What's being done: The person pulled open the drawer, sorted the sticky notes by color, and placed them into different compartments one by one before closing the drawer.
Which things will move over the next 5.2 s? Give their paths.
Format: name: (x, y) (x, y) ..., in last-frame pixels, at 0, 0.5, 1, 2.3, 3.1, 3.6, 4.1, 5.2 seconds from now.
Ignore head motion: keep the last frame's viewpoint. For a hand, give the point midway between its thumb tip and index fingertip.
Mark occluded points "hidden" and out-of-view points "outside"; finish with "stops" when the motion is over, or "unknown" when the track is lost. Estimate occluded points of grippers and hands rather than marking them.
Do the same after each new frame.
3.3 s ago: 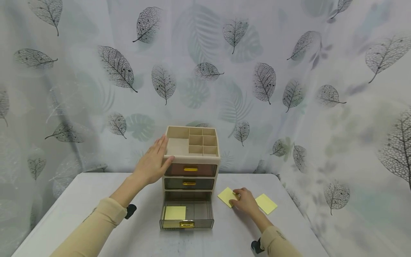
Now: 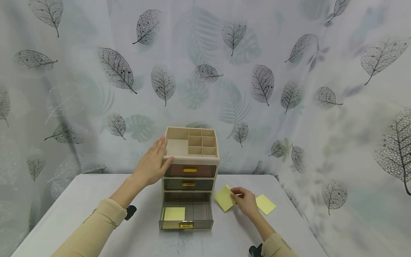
yellow sticky note pad: (225, 198) (224, 197) (222, 196) (200, 205) (198, 212) stops
right hand: (233, 193) (232, 191) (230, 190) (204, 198) (199, 206) stops

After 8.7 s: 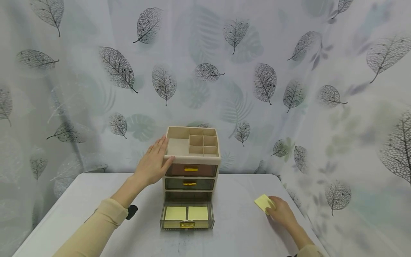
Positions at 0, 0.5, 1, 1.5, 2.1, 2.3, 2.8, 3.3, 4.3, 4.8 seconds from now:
yellow sticky note pad: (265, 203) (265, 204) (266, 204) (266, 205) (268, 205) (268, 205) (265, 204) (259, 200) (235, 198) (222, 198)
right hand: (270, 203) (271, 206) (271, 206) (271, 205) (275, 203) (275, 202) (272, 199) (265, 194) (240, 192) (229, 192)

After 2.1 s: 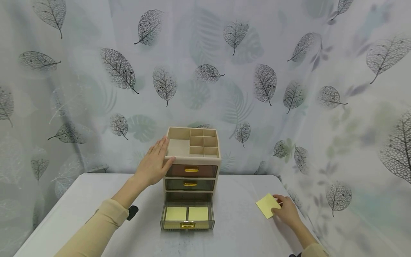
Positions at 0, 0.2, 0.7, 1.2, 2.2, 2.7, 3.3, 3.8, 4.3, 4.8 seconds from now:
yellow sticky note pad: (268, 206) (268, 205) (266, 205) (260, 200) (235, 198) (222, 199) (210, 200) (195, 202) (182, 207) (176, 211)
right hand: (275, 204) (275, 202) (273, 200) (266, 194) (241, 193) (229, 193) (215, 194) (199, 195) (186, 200) (179, 204)

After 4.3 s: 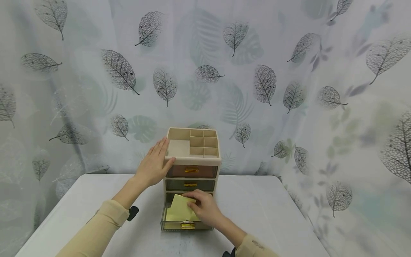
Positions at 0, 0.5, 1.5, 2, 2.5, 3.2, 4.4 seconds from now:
yellow sticky note pad: (182, 208) (175, 210) (175, 211) (174, 211) (174, 213) (172, 207) (172, 207)
right hand: (186, 201) (179, 205) (179, 209) (179, 211) (180, 209) (186, 209) (185, 228)

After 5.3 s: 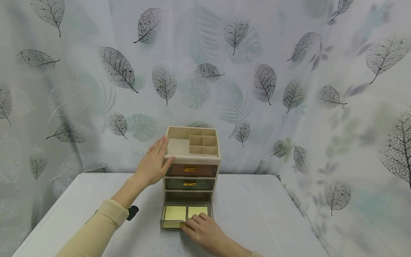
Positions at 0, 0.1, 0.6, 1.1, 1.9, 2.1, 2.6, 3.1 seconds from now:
translucent drawer with gold handle: (187, 217) (187, 217) (187, 215) (187, 212) (188, 205) (188, 203) (189, 200) (189, 198)
right hand: (185, 227) (185, 227) (186, 225) (186, 220) (186, 212) (186, 210) (187, 205) (188, 200)

